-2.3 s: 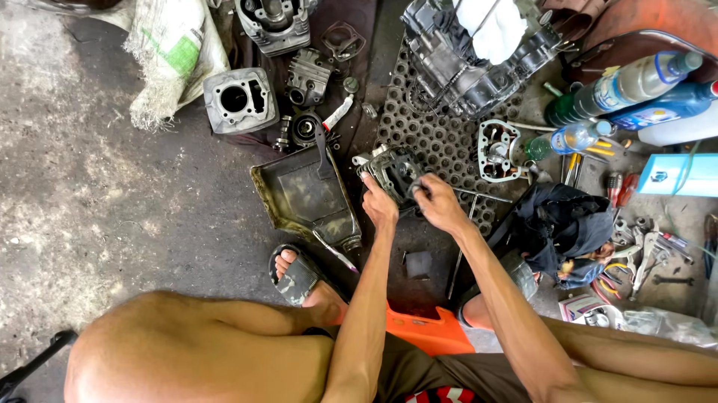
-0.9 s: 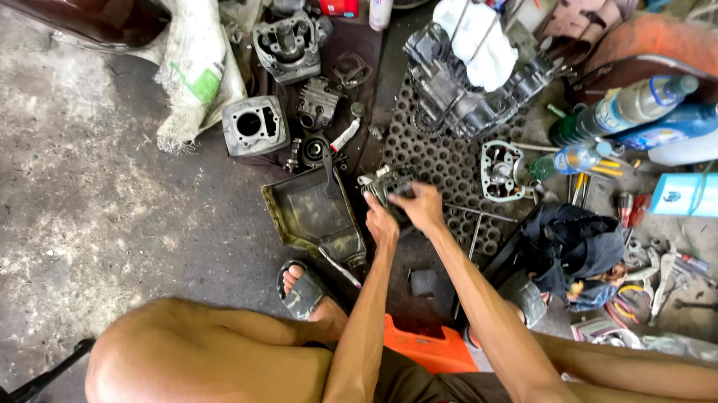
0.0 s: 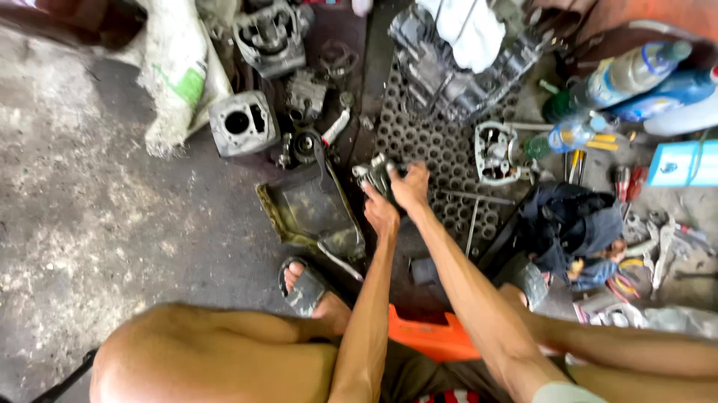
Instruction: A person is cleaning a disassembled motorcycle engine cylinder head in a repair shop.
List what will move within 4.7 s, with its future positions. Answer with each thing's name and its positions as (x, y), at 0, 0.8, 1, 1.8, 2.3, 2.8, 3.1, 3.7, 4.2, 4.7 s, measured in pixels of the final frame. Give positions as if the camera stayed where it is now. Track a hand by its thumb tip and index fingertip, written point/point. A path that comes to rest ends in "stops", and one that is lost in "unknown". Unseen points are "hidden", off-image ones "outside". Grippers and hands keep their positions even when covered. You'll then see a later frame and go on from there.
small dark piece of sandpaper: (401, 170) (405, 165) (408, 169) (400, 185) (397, 178) (397, 175) (399, 179) (406, 191) (395, 180) (421, 191)
right hand: (388, 167)/(402, 172) (390, 166)/(401, 170) (397, 167)/(407, 171) (384, 194)/(394, 191) (383, 192)/(391, 188) (381, 181)/(395, 182) (384, 189)/(391, 186) (391, 205)/(396, 192) (377, 188)/(388, 184) (412, 199)/(414, 198)

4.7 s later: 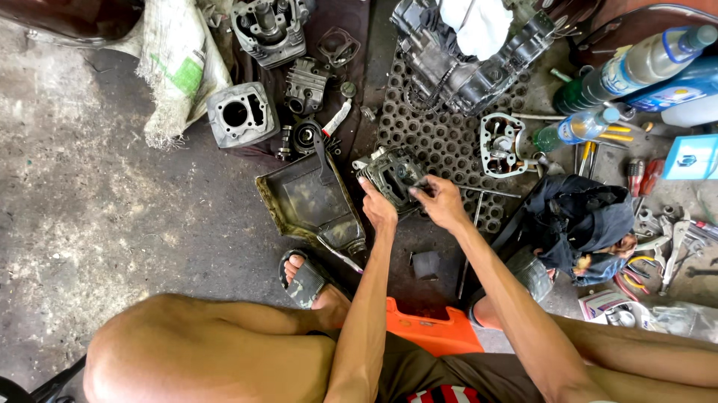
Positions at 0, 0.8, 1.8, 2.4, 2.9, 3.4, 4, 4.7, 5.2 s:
small dark piece of sandpaper: (423, 188) (416, 201) (401, 182) (399, 178) (417, 186) (408, 191) (395, 172) (403, 190) (393, 168)
right hand: (413, 196)/(415, 195) (402, 197)/(410, 197) (388, 190)/(396, 185) (382, 188)/(392, 183) (399, 199)/(414, 194) (389, 192)/(405, 194) (378, 177)/(393, 176) (385, 192)/(402, 193) (378, 168)/(392, 171)

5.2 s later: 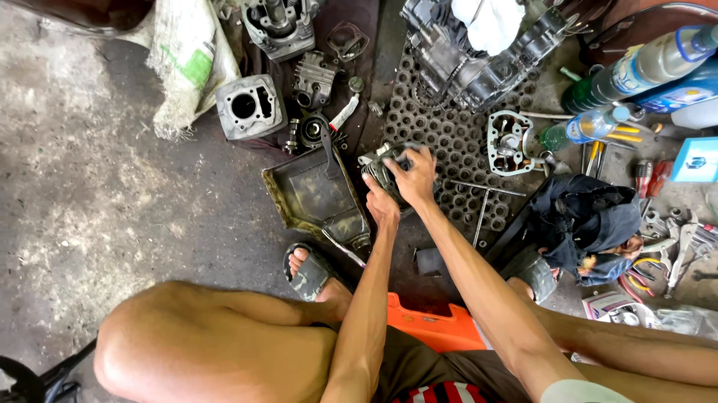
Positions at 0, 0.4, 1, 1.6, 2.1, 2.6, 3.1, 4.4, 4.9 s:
small dark piece of sandpaper: (402, 162) (425, 185) (410, 159) (419, 159) (413, 160) (438, 156) (426, 189) (439, 179) (441, 176)
right hand: (386, 161)/(400, 165) (411, 188)/(415, 183) (394, 162)/(402, 160) (406, 155)/(423, 152) (397, 158)/(408, 155) (428, 154)/(435, 154) (416, 188)/(411, 182) (427, 185)/(430, 180) (430, 184)/(431, 176)

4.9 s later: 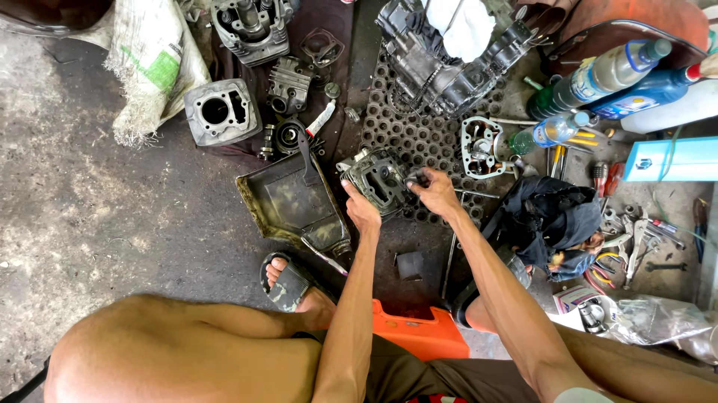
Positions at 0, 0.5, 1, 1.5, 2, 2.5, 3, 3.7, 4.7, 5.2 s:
grimy finned cylinder head: (376, 180) (371, 187) (366, 190) (370, 192) (365, 192) (371, 190) (372, 189) (375, 187) (373, 185) (369, 184)
small dark piece of sandpaper: (417, 179) (395, 186) (378, 189) (380, 190) (387, 180) (393, 183) (397, 179) (402, 179) (391, 182) (391, 189)
left hand: (345, 184)/(367, 195) (340, 191)/(362, 201) (335, 199)/(347, 208) (334, 202)/(353, 209) (330, 203)/(349, 210) (337, 200)/(363, 206) (337, 193)/(361, 204) (341, 191)/(368, 201) (345, 190)/(371, 200) (339, 189)/(369, 198)
right hand: (407, 187)/(408, 180) (394, 195)/(390, 193) (378, 201)/(374, 198) (382, 196)/(377, 192) (386, 185)/(383, 181) (395, 188)/(402, 193) (399, 189)/(396, 188) (407, 190)/(403, 190) (391, 188)/(392, 191) (386, 193)/(381, 191)

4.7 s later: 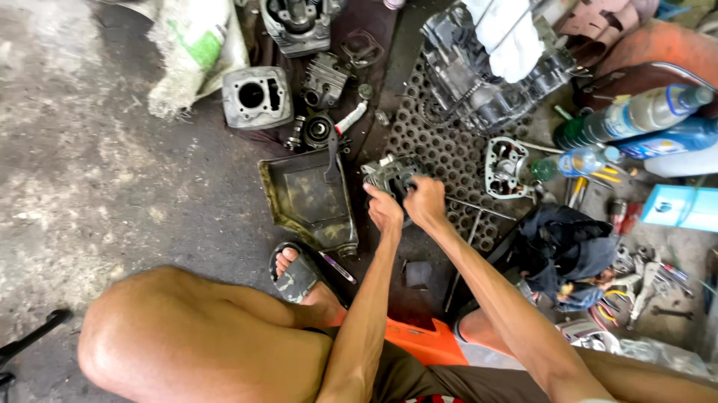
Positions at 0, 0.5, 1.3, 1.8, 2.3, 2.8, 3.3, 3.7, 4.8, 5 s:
small dark piece of sandpaper: (412, 185) (413, 192) (412, 174) (423, 182) (417, 186) (410, 190) (409, 187) (419, 186) (427, 175) (431, 171)
right hand: (411, 191)/(411, 194) (407, 194)/(402, 192) (409, 172)/(407, 170) (423, 190)/(419, 191) (414, 188)/(411, 185) (405, 191)/(405, 190) (407, 189)/(408, 194) (412, 186)/(410, 189) (416, 179)/(420, 177) (412, 174)/(426, 172)

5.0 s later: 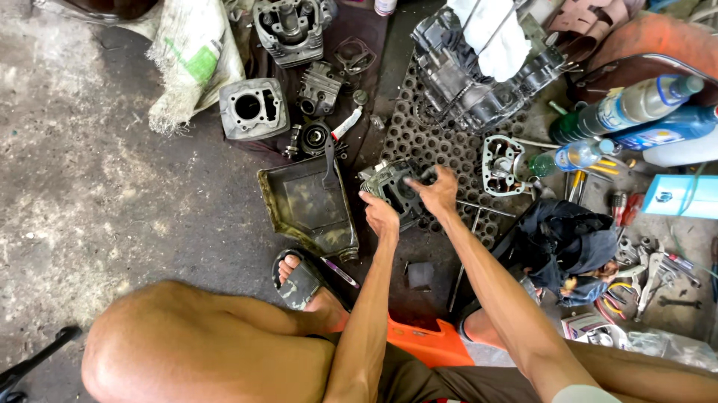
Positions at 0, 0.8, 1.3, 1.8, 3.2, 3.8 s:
small dark piece of sandpaper: (425, 177) (414, 188) (410, 182) (409, 181) (413, 184) (410, 179)
right hand: (407, 181)/(421, 178) (403, 188)/(403, 186) (400, 186)/(402, 184) (401, 184)/(405, 181) (402, 191)/(409, 185) (402, 188)/(403, 179)

